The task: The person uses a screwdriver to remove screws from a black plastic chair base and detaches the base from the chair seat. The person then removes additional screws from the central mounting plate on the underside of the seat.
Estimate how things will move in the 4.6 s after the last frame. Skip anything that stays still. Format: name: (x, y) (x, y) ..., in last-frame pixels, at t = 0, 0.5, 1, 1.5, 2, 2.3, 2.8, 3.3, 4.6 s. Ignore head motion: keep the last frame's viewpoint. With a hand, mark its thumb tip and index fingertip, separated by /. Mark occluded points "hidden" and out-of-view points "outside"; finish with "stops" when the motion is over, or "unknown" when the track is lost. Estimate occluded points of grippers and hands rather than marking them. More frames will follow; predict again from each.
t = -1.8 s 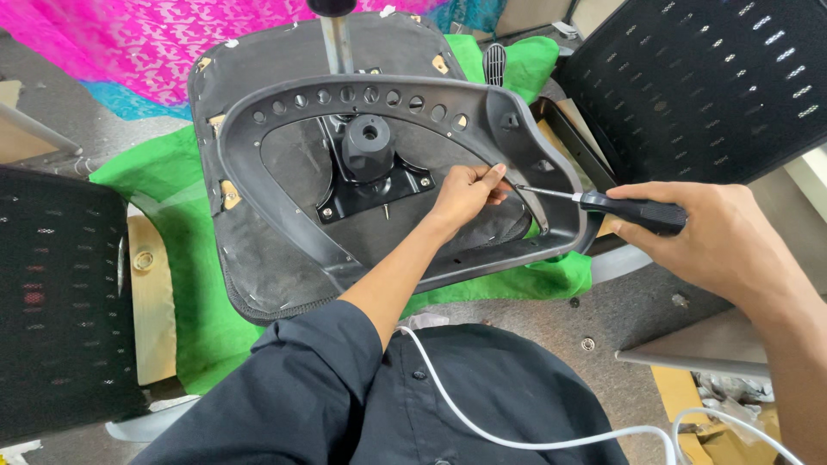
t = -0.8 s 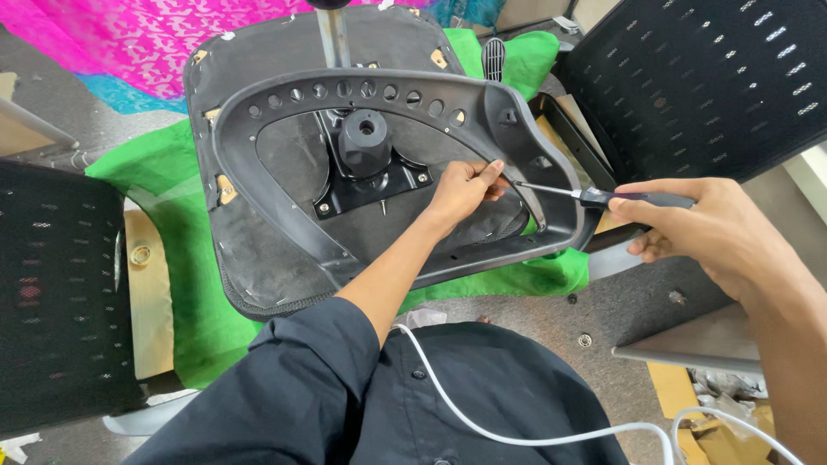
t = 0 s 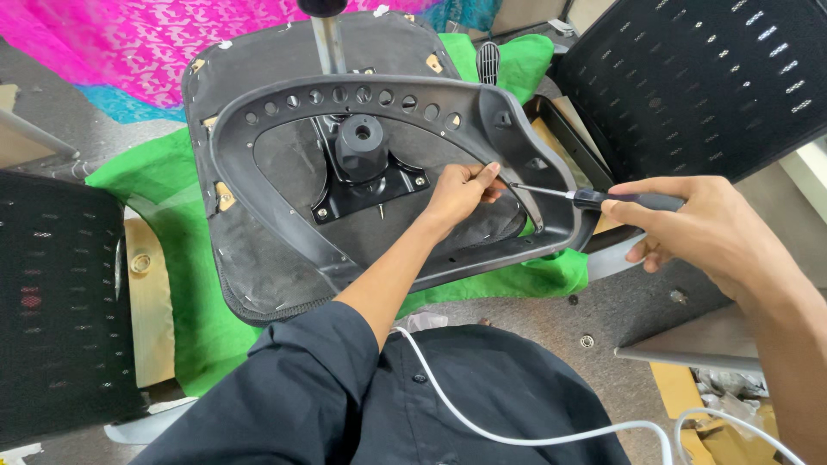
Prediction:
right hand: (614, 211)/(620, 199) (602, 211)/(607, 188) (616, 224)/(624, 172) (617, 189)/(623, 181) (638, 226)/(639, 189) (621, 205)/(623, 192) (623, 227)/(623, 182) (619, 202)/(619, 195) (626, 223)/(623, 194)

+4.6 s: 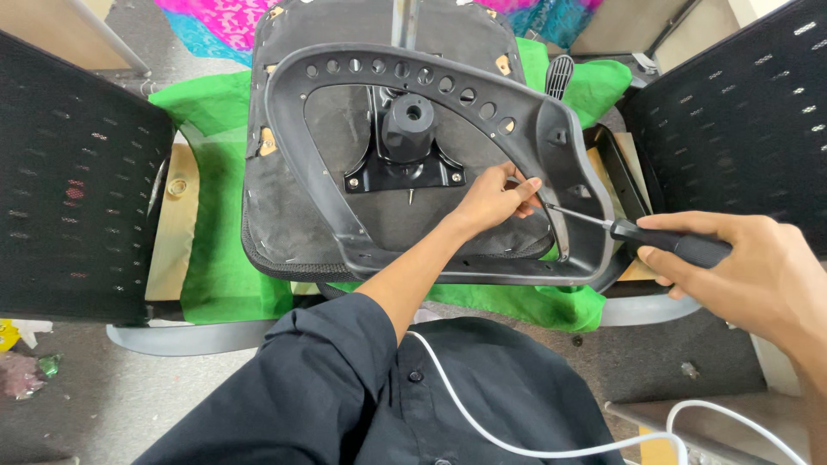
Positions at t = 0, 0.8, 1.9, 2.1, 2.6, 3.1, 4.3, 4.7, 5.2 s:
black-handled screwdriver: (633, 232) (630, 220) (630, 211) (634, 212) (632, 212) (626, 218) (620, 219) stops
right hand: (654, 262)/(659, 233) (643, 231)/(649, 209) (648, 221)/(665, 207) (663, 251)/(668, 206) (652, 224)/(664, 220) (639, 236)/(651, 215) (630, 231)/(637, 239) (645, 244)/(639, 205) (629, 237)/(636, 219)

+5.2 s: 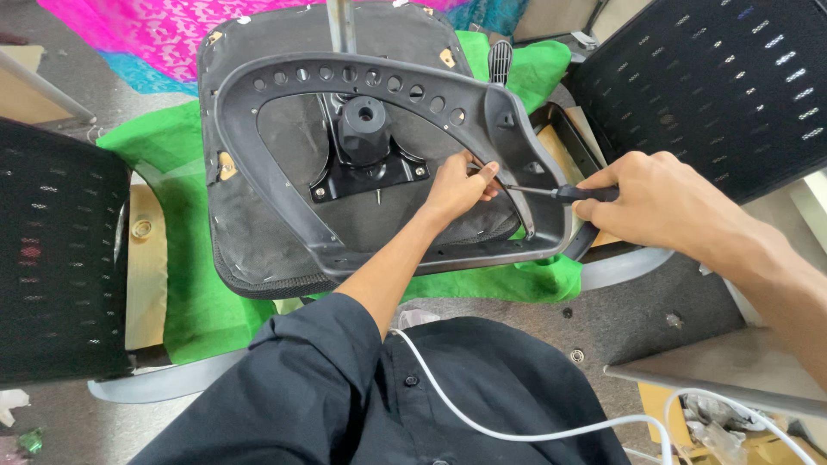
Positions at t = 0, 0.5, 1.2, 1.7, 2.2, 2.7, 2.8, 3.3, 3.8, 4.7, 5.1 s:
right hand: (585, 209)/(590, 192) (586, 215)/(577, 183) (579, 223)/(581, 198) (567, 213)/(579, 188) (585, 214)/(581, 185) (582, 196)/(583, 197) (575, 200)/(577, 209) (576, 220)/(582, 195) (574, 212)/(578, 193) (568, 205)/(599, 202) (576, 205)/(578, 188)

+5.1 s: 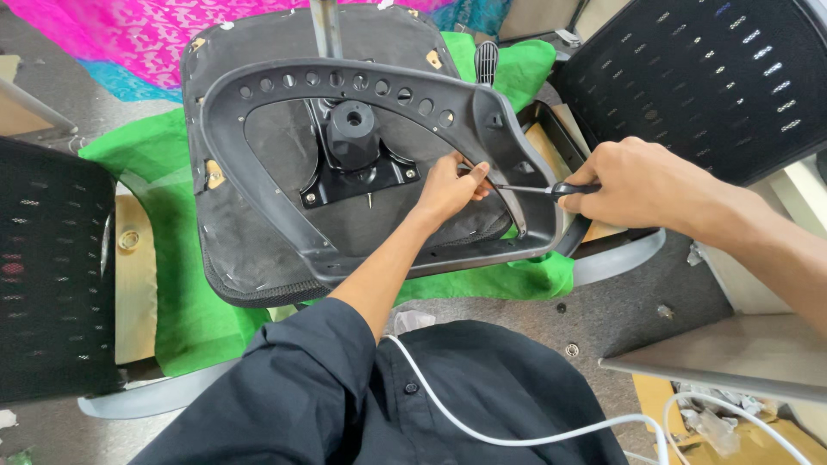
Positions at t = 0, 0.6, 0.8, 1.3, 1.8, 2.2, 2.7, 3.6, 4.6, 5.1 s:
black-handled screwdriver: (562, 190) (562, 192) (563, 191) (551, 171) (576, 152) (598, 152) (532, 167) (356, 170) (293, 185) (341, 164)
black plastic chair frame with holes: (430, 120) (430, 121) (428, 122) (442, 123) (424, 127) (389, 113) (234, 142) (251, 165) (244, 174) (185, 190)
left hand: (485, 164)/(482, 170) (484, 164)/(481, 169) (483, 165)/(478, 171) (432, 183)/(432, 172) (300, 204)/(259, 190) (241, 176)/(238, 172) (122, 200)/(151, 198) (201, 233)/(240, 237) (236, 296)/(224, 290) (265, 216)/(257, 207)
right hand: (568, 205)/(569, 187) (558, 201)/(579, 199) (566, 208)/(591, 210) (549, 205)/(569, 183) (549, 198)/(573, 200) (548, 198)/(576, 207) (474, 240)/(508, 225) (315, 228)/(339, 221) (310, 229)/(320, 230) (341, 210)/(357, 204)

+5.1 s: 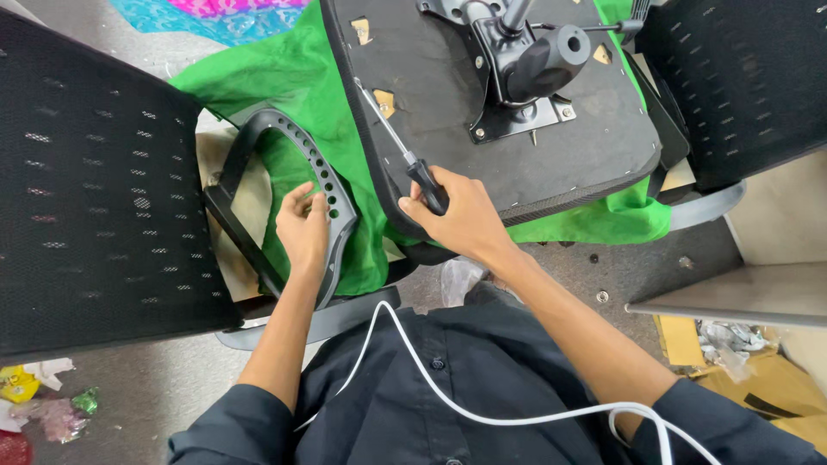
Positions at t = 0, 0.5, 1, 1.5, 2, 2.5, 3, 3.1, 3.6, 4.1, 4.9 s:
black-handled screwdriver: (408, 156) (456, 161) (467, 146) (430, 133) (401, 139) (393, 139) (394, 142) (390, 140) (395, 144) stops
left hand: (320, 199)/(312, 188) (353, 157)/(351, 147) (383, 192)/(383, 186) (387, 193)/(386, 188) (377, 182)/(385, 163) (370, 181)/(379, 167) (400, 194)/(404, 186) (400, 194)/(403, 186) (402, 199)/(404, 186) (402, 199)/(402, 189) (397, 183)/(392, 156)
right hand: (403, 203)/(419, 199) (471, 198)/(473, 157) (452, 141)/(472, 106) (416, 130)/(436, 102) (379, 126)/(383, 112) (367, 92)/(384, 131) (371, 100)/(373, 122) (368, 86)/(373, 125) (377, 103)/(390, 138) (380, 95)/(376, 120) (394, 101)/(386, 131)

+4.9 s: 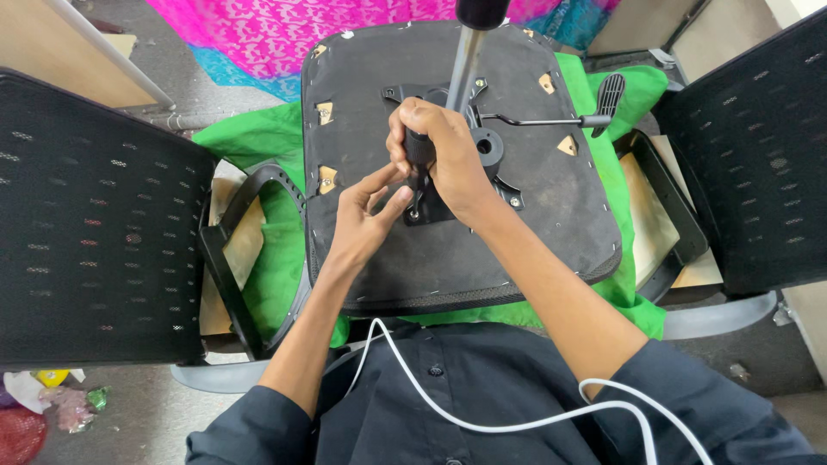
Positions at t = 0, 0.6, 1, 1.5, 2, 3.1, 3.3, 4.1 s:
left hand: (410, 192)/(405, 164) (418, 195)/(408, 177) (414, 180)/(407, 155) (422, 179)/(412, 153) (422, 185)/(406, 162) (418, 181)/(413, 156) (419, 187)/(408, 162) (421, 189)/(409, 163)
right hand: (414, 112)/(404, 143) (390, 171)/(402, 127) (407, 166)/(402, 100) (412, 162)/(414, 96) (401, 172)/(408, 125) (419, 166)/(409, 116) (408, 172)/(411, 127) (413, 172)/(408, 129)

